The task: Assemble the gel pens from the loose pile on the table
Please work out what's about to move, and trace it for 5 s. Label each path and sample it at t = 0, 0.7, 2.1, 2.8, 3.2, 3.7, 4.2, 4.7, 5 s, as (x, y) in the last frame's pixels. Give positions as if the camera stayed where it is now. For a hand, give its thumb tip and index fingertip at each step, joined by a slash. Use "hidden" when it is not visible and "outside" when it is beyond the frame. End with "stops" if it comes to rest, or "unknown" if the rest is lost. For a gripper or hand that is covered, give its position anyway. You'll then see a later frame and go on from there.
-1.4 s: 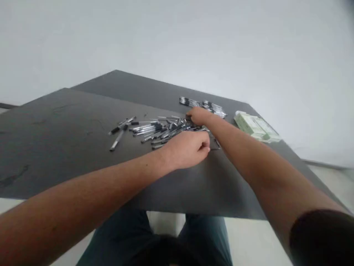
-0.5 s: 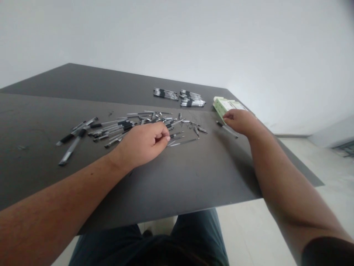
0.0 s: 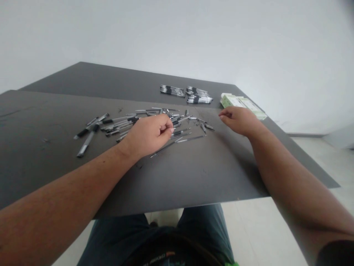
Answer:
clear pen barrel with black grip: hidden hidden (181, 122) (216, 104) (214, 109) (217, 114) (219, 110) (204, 125) (200, 133)
thin black ink refill: hidden hidden (200, 152) (200, 152) (204, 158) (203, 162) (193, 122) (194, 125) (183, 130)
left hand: (170, 130)/(169, 131) (164, 133)/(167, 134) (169, 129)/(169, 128) (197, 182)/(202, 181) (187, 165)/(191, 167) (182, 159)/(185, 162) (178, 137)/(175, 133) (181, 137)/(182, 131) (181, 127)/(180, 125)
right hand: (222, 117)/(219, 117) (202, 116)/(198, 116) (191, 128)/(187, 124) (235, 86)/(224, 96) (223, 94)/(217, 106) (220, 98)/(214, 111) (204, 107)/(208, 110) (188, 128)/(191, 135) (185, 137)/(186, 140)

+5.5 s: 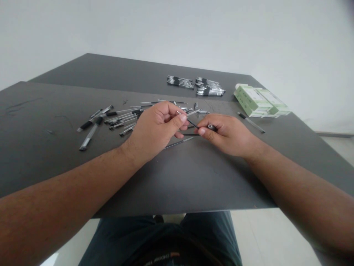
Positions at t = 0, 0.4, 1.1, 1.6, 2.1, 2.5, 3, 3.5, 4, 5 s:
clear pen barrel with black grip: (212, 128) (211, 119) (205, 120) (204, 121) (197, 131) (196, 133) (201, 132) (201, 130) (197, 130) (197, 131)
thin black ink refill: (191, 123) (181, 111) (182, 108) (188, 113) hidden hidden hidden hidden hidden hidden
left hand: (188, 116)/(183, 118) (175, 100)/(168, 105) (171, 93)/(163, 99) (176, 103)/(172, 107) (188, 132)/(190, 129) (185, 133)/(186, 133) stops
right hand: (196, 132)/(197, 134) (208, 123)/(204, 124) (206, 123)/(199, 125) (205, 124)/(196, 123) (200, 134)/(197, 132) (199, 134)/(196, 132) (202, 136)/(198, 131) (202, 132)/(197, 128) (200, 132)/(198, 131) (199, 134)/(197, 131)

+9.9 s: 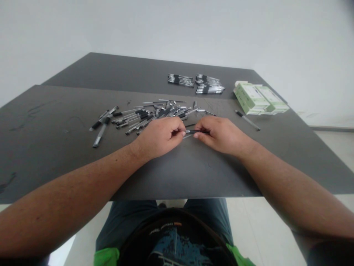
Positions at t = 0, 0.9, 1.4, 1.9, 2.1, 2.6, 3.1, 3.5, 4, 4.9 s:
left hand: (181, 133)/(182, 134) (180, 133)/(182, 135) (181, 134)/(182, 135) (181, 134)/(182, 135) (181, 134)/(182, 135) (181, 134)/(182, 135) (180, 134)/(182, 136) (180, 135)/(182, 136) (180, 134)/(181, 136) (163, 117)/(169, 113)
right hand: (195, 135)/(195, 133) (195, 135)/(194, 133) (194, 135)/(194, 134) (194, 134)/(192, 135) (194, 136)/(193, 134) (194, 135)/(192, 135) (194, 137)/(193, 133) (194, 136)/(193, 135) (193, 136)/(191, 135) (197, 127)/(195, 129)

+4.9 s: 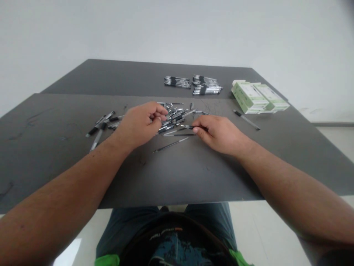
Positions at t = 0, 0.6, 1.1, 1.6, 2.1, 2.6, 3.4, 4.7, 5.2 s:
clear pen barrel with black grip: (193, 128) (198, 123) (198, 122) (198, 123) (197, 123) (197, 124) (195, 129) (193, 135) (190, 134)
small silver pen tip cone: hidden hidden hidden hidden hidden hidden (178, 128) (181, 135) (181, 134)
left hand: (159, 120)/(166, 116) (171, 130)/(178, 126) (172, 132)/(181, 128) (174, 133)/(180, 135) (175, 134)/(179, 135) (176, 134)/(175, 136) (175, 129)/(177, 127) (179, 136)/(182, 133) (178, 135)/(183, 130)
right hand: (194, 130)/(193, 131) (197, 124)/(196, 126) (197, 125)/(196, 126) (197, 125)/(196, 126) (197, 126)/(195, 127) (197, 127)/(196, 128) (197, 132)/(193, 131) (193, 137)/(189, 136) (192, 136)/(188, 135)

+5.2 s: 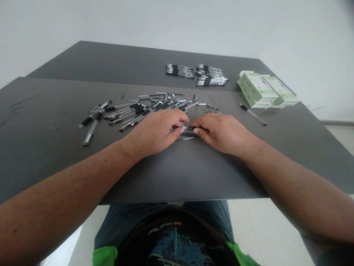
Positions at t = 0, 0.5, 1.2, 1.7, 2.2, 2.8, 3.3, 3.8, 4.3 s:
left hand: (181, 129)/(186, 123) (182, 128)/(182, 129) stops

